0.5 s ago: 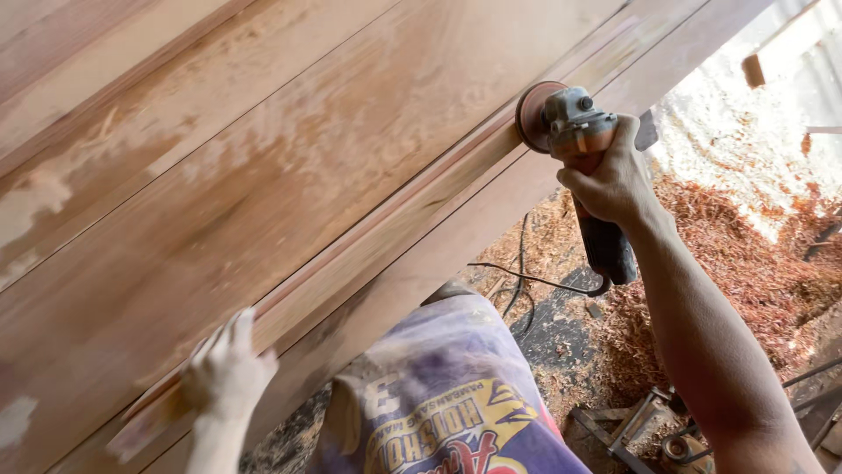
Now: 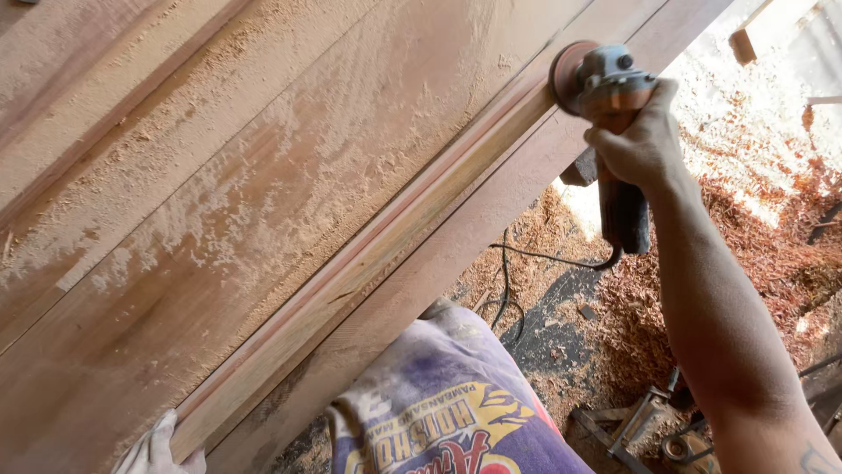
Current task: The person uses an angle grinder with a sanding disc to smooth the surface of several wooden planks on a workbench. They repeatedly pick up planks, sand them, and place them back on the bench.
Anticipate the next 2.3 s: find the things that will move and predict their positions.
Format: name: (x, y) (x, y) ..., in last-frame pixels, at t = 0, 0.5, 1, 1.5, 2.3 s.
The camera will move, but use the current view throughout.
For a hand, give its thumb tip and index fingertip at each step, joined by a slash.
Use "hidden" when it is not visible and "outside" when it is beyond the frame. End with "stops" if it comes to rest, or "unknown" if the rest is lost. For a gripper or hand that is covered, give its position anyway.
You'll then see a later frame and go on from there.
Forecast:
angle grinder with sanding disc: (613, 118) (512, 208) (611, 128) (612, 122) (366, 350)
right hand: (596, 140)/(641, 92) (524, 236)/(529, 191) (594, 151)/(630, 108) (602, 146)/(640, 94) (364, 372)/(377, 323)

